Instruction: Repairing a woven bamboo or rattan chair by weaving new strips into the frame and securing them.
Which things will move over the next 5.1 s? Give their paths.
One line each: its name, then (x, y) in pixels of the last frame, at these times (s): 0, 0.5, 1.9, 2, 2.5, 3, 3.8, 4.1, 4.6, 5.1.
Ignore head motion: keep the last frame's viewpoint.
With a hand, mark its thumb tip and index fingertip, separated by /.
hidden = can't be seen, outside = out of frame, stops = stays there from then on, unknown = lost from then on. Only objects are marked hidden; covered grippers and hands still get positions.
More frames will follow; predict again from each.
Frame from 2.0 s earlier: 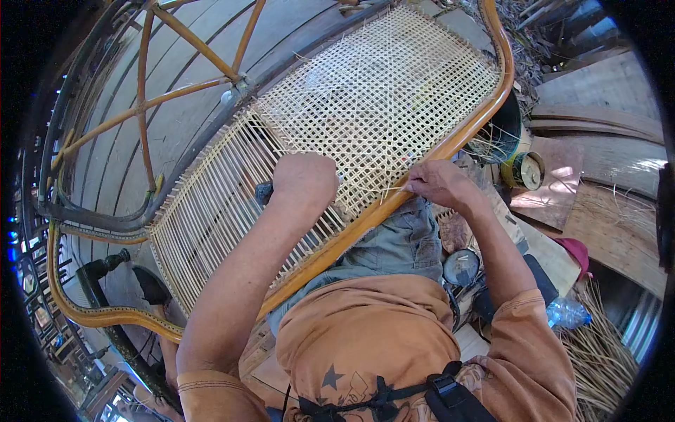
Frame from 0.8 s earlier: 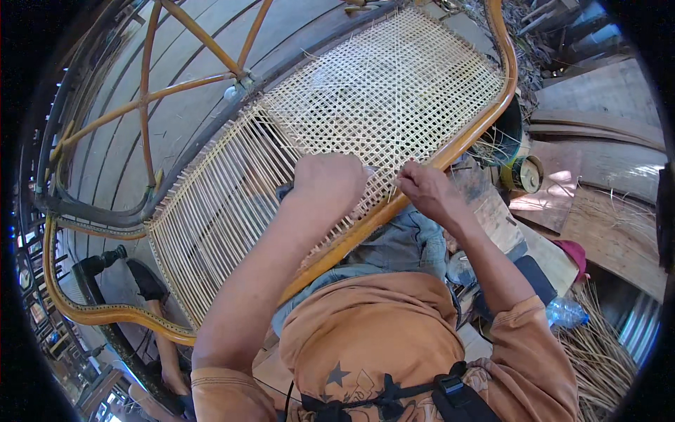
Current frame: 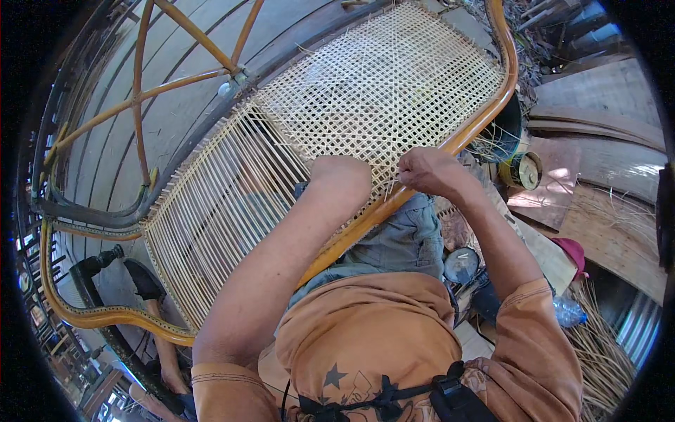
knife with dark wrapped handle: (322, 188) (328, 168) (337, 155) (333, 156) (261, 170) (276, 156) (332, 155) (335, 154) (293, 148) (268, 162)
thin pale rattan strip: (392, 187) (388, 193) (388, 189) (385, 189) (375, 166) (352, 179) (386, 189) (381, 189) (368, 189) (385, 195)
left hand: (354, 188)/(347, 189) (360, 171)/(356, 172) (365, 173)/(360, 173) (364, 175)/(359, 173) (309, 182)/(288, 174) (338, 176)/(310, 167) (356, 175)/(355, 174) (357, 180)/(357, 178) (320, 166)/(320, 164) (313, 167)/(293, 166)
right hand: (407, 175)/(410, 177) (401, 189)/(411, 195) (389, 191)/(397, 199) (388, 192)/(397, 198) (378, 175)/(382, 171) (366, 182)/(363, 178) (383, 191)/(390, 197) (380, 196)/(387, 201) (377, 188)/(379, 184) (392, 190)/(407, 192)

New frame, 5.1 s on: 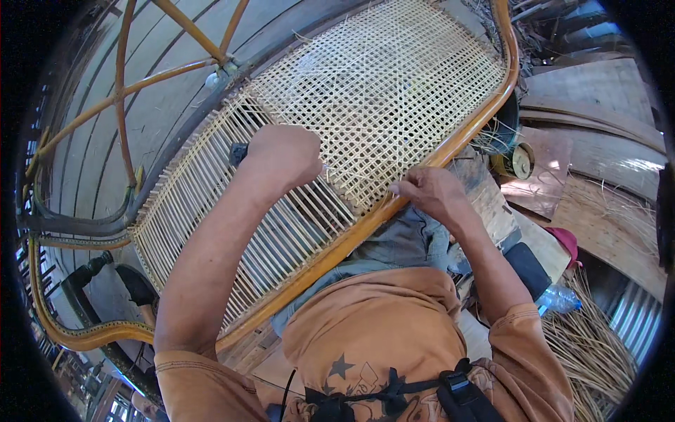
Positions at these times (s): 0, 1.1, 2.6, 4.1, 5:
knife with dark wrapped handle: (269, 158) (267, 175) (363, 185) (373, 180) (368, 181)
thin pale rattan strip: (390, 190) (410, 180) (398, 171) (393, 169) (392, 168)
left hand: (317, 162)/(295, 161) (313, 172)/(293, 176) (393, 176)/(389, 181) (390, 181)/(383, 189) (391, 177)/(379, 187)
right hand: (399, 184)/(412, 186) (426, 178)/(426, 175) (401, 173)/(402, 166) (397, 163)/(403, 161) (398, 164)/(400, 159)

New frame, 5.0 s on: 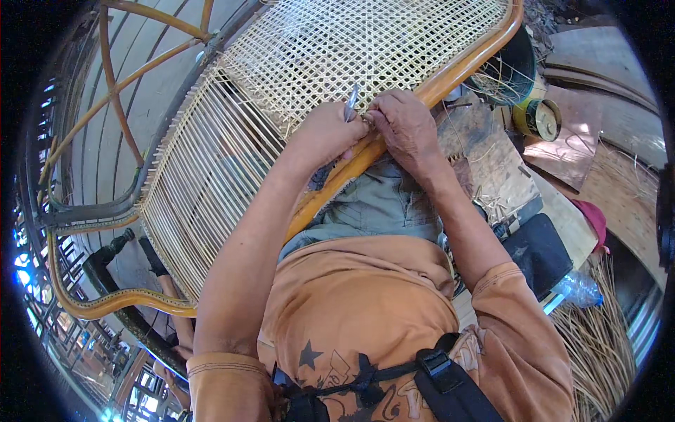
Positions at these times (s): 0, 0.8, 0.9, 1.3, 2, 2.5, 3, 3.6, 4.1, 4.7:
knife with dark wrapped handle: (337, 135) (320, 120) (307, 124) (303, 124) (298, 103) (339, 134) (338, 154) (341, 157) (329, 160) (331, 192)
thin pale rattan strip: (366, 118) (367, 125) (368, 126) (352, 135) (344, 133) (376, 106) (370, 119) hidden hidden hidden
left hand: (364, 129)/(352, 141) (341, 124)/(328, 128) (329, 126)/(315, 123) (324, 132)/(305, 131) (311, 113)/(304, 109) (358, 130)/(351, 123) (359, 146)/(356, 140) (360, 153)/(359, 151) (353, 158)/(352, 154) (351, 178)/(355, 156)
right hand: (374, 114)/(377, 108) (374, 114)/(378, 110) (375, 118)/(378, 113) (390, 136)/(379, 128) (395, 147)/(376, 132) (382, 102)/(383, 99) (373, 115)/(381, 107) (387, 105)/(391, 100) (457, 245)/(459, 243) (453, 265)/(458, 256)

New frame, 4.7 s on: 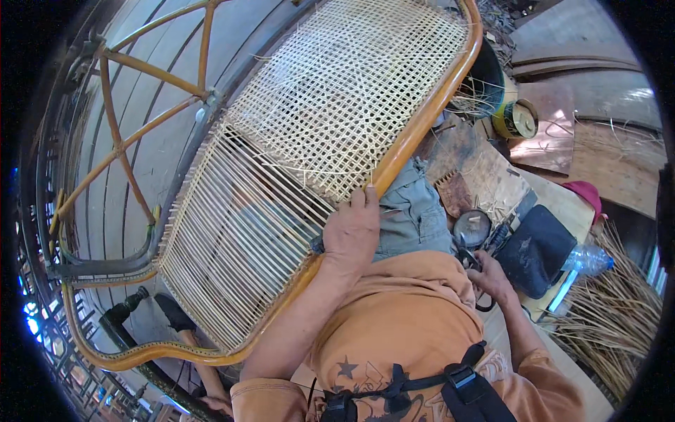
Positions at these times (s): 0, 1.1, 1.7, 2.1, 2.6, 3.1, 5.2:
knife with dark wrapped handle: (350, 227) (346, 203) (347, 198) (352, 198) (349, 199) (322, 192) (351, 172)
large black-handled scissors: (472, 269) (490, 265) (441, 213) (435, 206) (430, 210) (465, 246) (468, 242)
left hand: (366, 211)/(366, 192) (363, 180)/(355, 198) (365, 184)/(361, 197) (368, 191)/(362, 200) (364, 193)/(360, 202) (338, 171)/(327, 183) (370, 169)/(349, 171)
right hand: (468, 272)/(471, 264) (485, 281)/(474, 260) (408, 207)/(426, 233) (399, 208)/(423, 231) (396, 215)/(415, 223) (460, 236)/(469, 220) (400, 137)/(400, 147)

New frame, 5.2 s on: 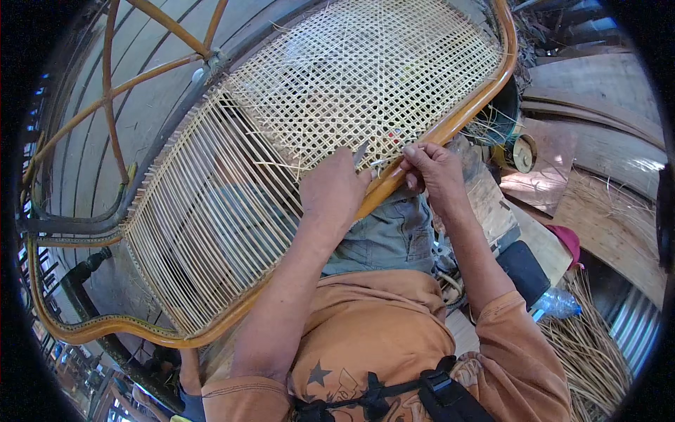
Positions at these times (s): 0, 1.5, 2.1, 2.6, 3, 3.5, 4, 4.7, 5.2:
knife with dark wrapped handle: (348, 172) (305, 250) (310, 247) (313, 244) (317, 243) (319, 244) (320, 245) (318, 244) (341, 160)
left hand: (369, 174)/(346, 171) (328, 243)/(309, 246) (327, 236)/(314, 242) (332, 236)/(315, 242) (335, 238)/(320, 239) (335, 238)/(323, 237) (335, 236)/(322, 237) (333, 235)/(320, 238) (361, 166)/(340, 165)
right hand: (409, 148)/(405, 158) (467, 148)/(462, 142) (380, 180)/(370, 178) (378, 171)/(376, 166) (373, 174)/(372, 172) (381, 171)/(378, 166) (383, 163)/(391, 159) (379, 166)/(379, 162) (466, 162)/(459, 162)

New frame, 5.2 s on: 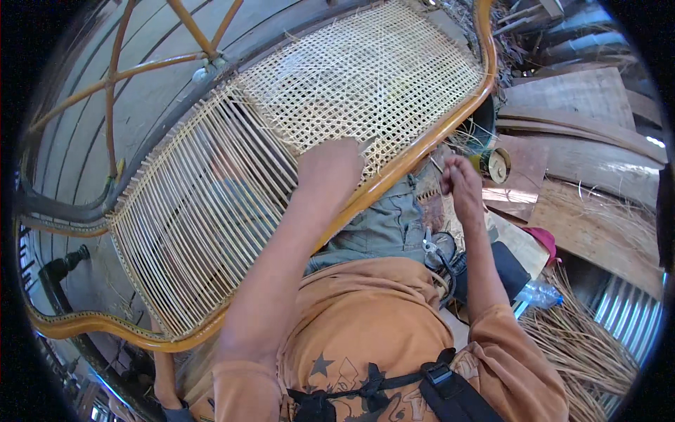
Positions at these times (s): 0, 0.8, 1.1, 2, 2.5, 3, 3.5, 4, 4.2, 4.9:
knife with dark wrapped handle: (343, 158) (347, 159) (349, 162) (405, 168) (403, 209) (391, 206) (361, 242) (280, 243) (291, 242) (288, 241)
left hand: (362, 163)/(342, 163) (358, 176)/(345, 168) (360, 175)/(345, 168) (396, 111)/(388, 134) (353, 189)/(363, 173) (354, 199)/(368, 178) (367, 252)/(364, 228) (279, 213)/(292, 229) (299, 218)/(300, 229) (299, 218)/(302, 228)
right hand: (450, 164)/(444, 165) (396, 169)/(397, 169) (395, 164)/(395, 166) (408, 159)/(395, 150) (398, 198)/(390, 204) (388, 194)/(386, 207) (366, 249)/(367, 235) (395, 216)/(390, 211) (442, 184)/(441, 185) (467, 216)/(468, 214)

